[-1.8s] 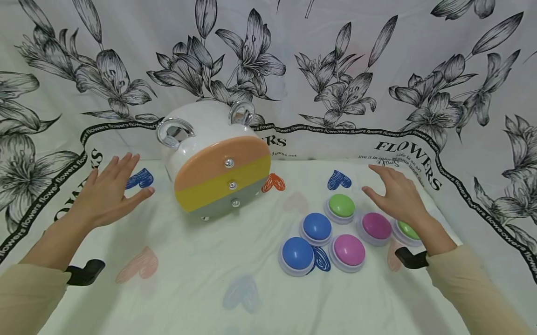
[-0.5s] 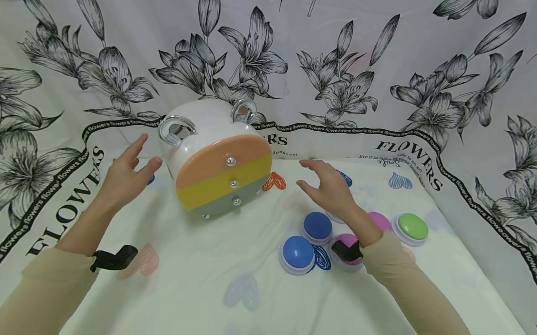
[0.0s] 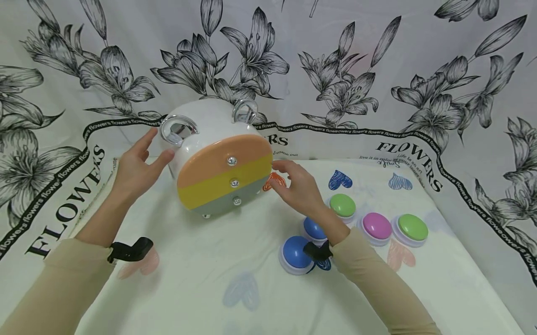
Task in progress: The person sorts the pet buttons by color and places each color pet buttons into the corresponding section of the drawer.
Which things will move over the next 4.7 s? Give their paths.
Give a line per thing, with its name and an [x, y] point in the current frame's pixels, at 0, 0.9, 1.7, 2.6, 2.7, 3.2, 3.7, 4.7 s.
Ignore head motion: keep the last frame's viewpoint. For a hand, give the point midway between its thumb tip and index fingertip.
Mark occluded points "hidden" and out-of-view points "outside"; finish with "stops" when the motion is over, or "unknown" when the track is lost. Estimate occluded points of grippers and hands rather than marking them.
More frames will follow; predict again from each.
orange drawer with silver knob: [223, 158] [223, 158] [222, 158] [224, 162] [225, 164] [228, 169] [230, 173] [235, 182]
left hand: [155, 138] [169, 134] stops
right hand: [265, 172] [228, 163] [223, 161] [229, 167] [231, 169] [236, 176] [241, 183] [251, 200]

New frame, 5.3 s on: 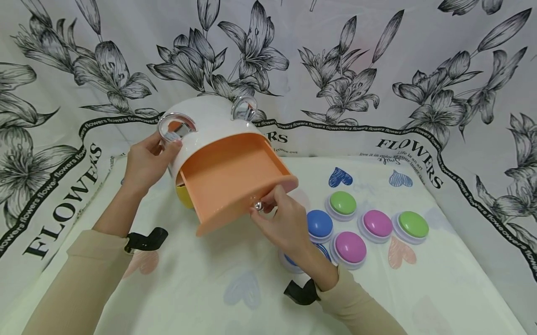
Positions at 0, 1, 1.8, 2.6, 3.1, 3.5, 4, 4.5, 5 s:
blue pet button: [291, 260] [291, 260] [291, 260] [296, 253] [298, 253] [297, 253] [299, 249] [304, 237] [314, 220]
right hand: [253, 207] [257, 215] [280, 231] [289, 249] [290, 251] [289, 252] [289, 248] [294, 235] [304, 217]

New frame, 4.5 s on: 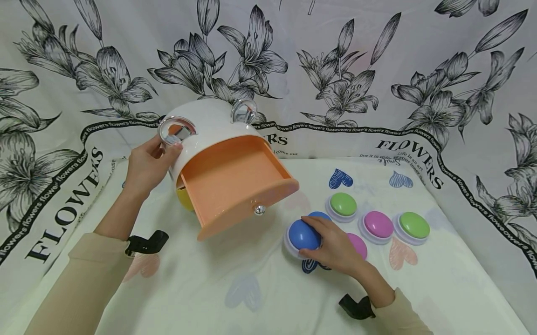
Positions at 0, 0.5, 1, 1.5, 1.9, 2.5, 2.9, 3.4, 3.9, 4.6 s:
blue pet button: [303, 237] [313, 220] [320, 204] [322, 189] [323, 171] [309, 156] [290, 153] [257, 156] [227, 167] [210, 182]
right hand: [295, 237] [304, 219] [313, 202] [315, 187] [315, 168] [301, 154] [282, 150] [247, 154] [215, 165] [196, 179]

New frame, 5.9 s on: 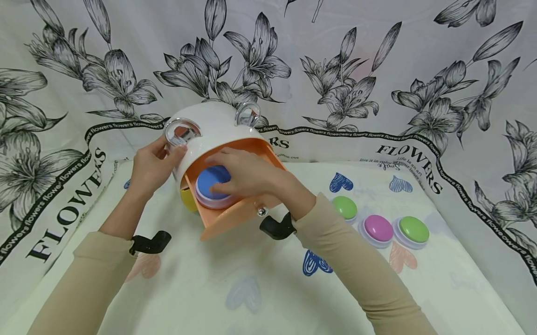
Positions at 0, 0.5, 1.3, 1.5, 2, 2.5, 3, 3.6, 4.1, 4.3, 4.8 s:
blue pet button: [320, 231] [320, 231] [320, 231] [320, 231] [320, 231] [320, 231] [320, 231] [321, 229] [322, 228] [323, 228] [324, 221]
right hand: [201, 178] [218, 163] [279, 155] [289, 161] [305, 182] [309, 206] [310, 222] [311, 228] [312, 229] [312, 228] [313, 220]

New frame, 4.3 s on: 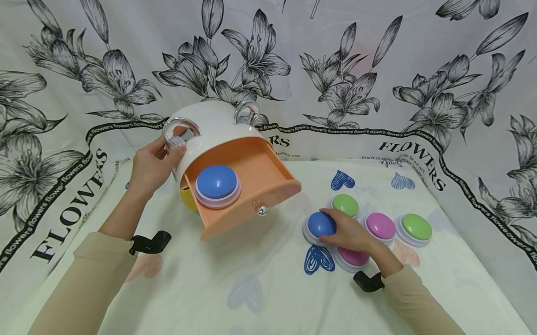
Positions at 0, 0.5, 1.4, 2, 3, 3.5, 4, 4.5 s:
blue pet button: [321, 227] [322, 220] [322, 198] [321, 174] [295, 150] [272, 153] [261, 161] [254, 165]
right hand: [313, 226] [314, 218] [315, 196] [315, 172] [288, 146] [265, 149] [253, 157] [247, 162]

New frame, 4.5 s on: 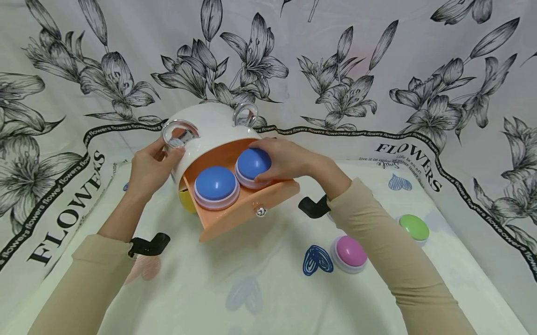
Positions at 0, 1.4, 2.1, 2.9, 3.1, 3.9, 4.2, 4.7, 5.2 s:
right hand: [246, 164] [250, 160] [271, 157] [274, 194] [269, 201] [253, 214] [254, 212] [253, 207] [248, 194]

